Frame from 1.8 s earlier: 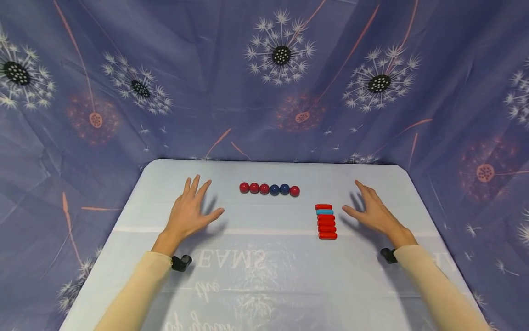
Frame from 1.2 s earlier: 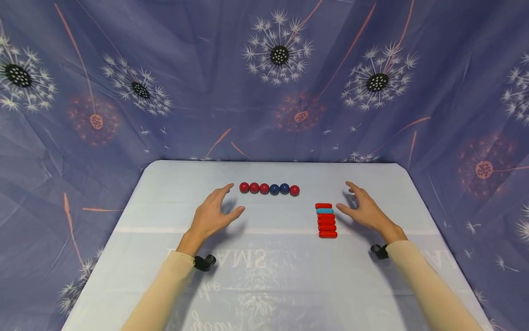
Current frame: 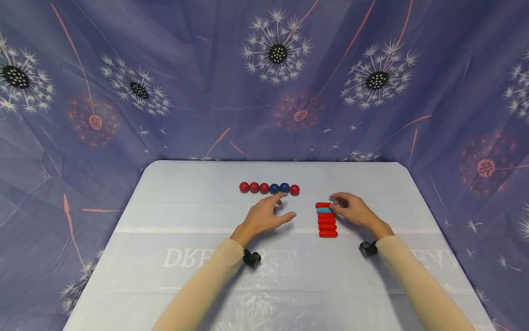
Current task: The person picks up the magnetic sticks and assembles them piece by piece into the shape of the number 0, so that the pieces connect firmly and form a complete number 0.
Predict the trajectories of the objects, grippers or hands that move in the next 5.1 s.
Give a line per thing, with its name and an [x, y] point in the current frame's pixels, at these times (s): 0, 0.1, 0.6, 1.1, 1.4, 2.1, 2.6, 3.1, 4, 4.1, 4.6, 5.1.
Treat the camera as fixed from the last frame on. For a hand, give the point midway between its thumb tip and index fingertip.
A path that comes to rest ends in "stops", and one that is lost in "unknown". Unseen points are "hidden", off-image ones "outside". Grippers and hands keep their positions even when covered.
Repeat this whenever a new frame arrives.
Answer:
red magnetic stick: [323, 205] [323, 205] [324, 204] [321, 203] [318, 202] [308, 203] [302, 204] [291, 204] [275, 206] stops
left hand: [292, 205] [295, 206] [302, 207] [308, 204] [311, 203] [307, 204] [298, 205] [288, 206] [271, 207] stops
right hand: [332, 204] [332, 204] [331, 205] [328, 203] [324, 202] [313, 204] [305, 205] [296, 206] [279, 208] stops

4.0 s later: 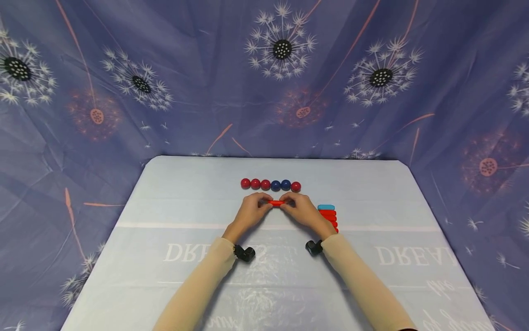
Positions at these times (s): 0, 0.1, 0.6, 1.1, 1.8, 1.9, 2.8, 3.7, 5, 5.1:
red magnetic ball: [296, 187] [296, 187] [296, 187] [296, 187] [296, 187] [296, 187] [295, 188] [291, 199] stops
right hand: [280, 205] [279, 204] [278, 204] [280, 202] [295, 184] [296, 184] [297, 187] [292, 198] [285, 202] [285, 201]

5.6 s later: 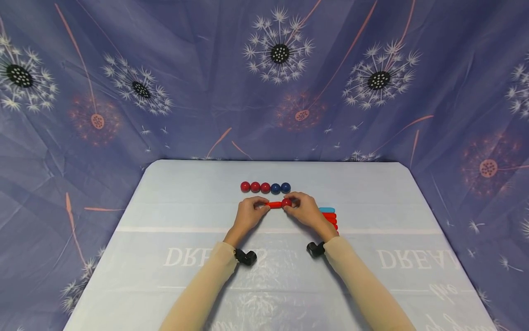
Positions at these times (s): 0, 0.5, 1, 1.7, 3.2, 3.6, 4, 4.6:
red magnetic ball: [245, 187] [245, 187] [245, 187] [245, 187] [250, 199] [257, 202] stops
left hand: [269, 206] [267, 205] [256, 196] [244, 185] [250, 199] [256, 202] stops

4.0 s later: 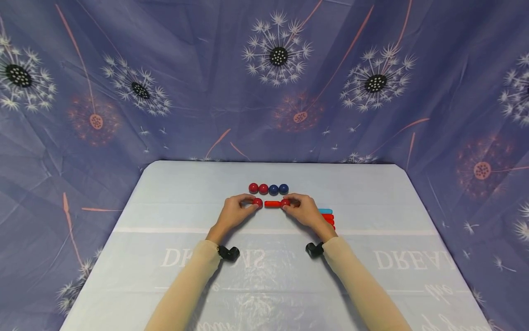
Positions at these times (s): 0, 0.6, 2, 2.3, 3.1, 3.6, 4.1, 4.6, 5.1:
light blue magnetic stick: [325, 211] [325, 211] [325, 211] [325, 211] [325, 211] [323, 210] [324, 210] [322, 206] [312, 205]
right hand: [284, 204] [283, 204] [289, 201] [303, 201] [329, 209] [329, 210] [331, 210] [328, 207] [320, 207]

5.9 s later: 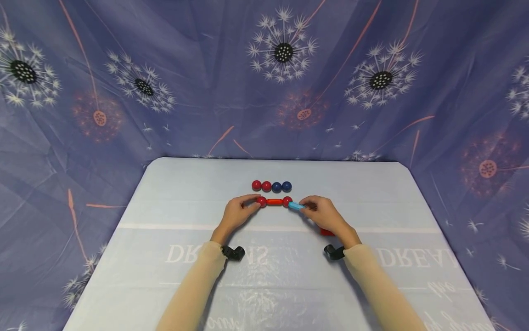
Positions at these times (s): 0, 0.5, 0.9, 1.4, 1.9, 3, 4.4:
light blue magnetic stick: [297, 207] [286, 210] [278, 213] [270, 210] [270, 212] [264, 213] [262, 215]
right hand: [301, 209] [290, 214] [281, 216] [273, 213] [272, 215] [264, 216] [264, 217]

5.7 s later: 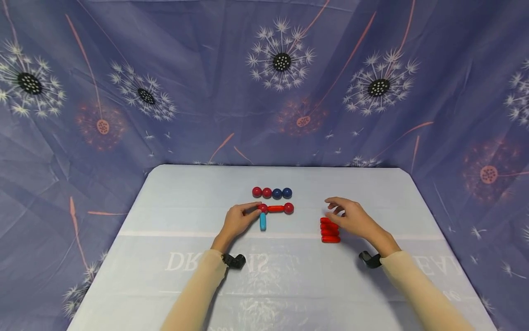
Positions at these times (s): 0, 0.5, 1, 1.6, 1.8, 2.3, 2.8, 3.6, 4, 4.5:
right hand: [326, 210] [328, 207] [314, 201] [302, 197] [298, 196] [292, 193] stops

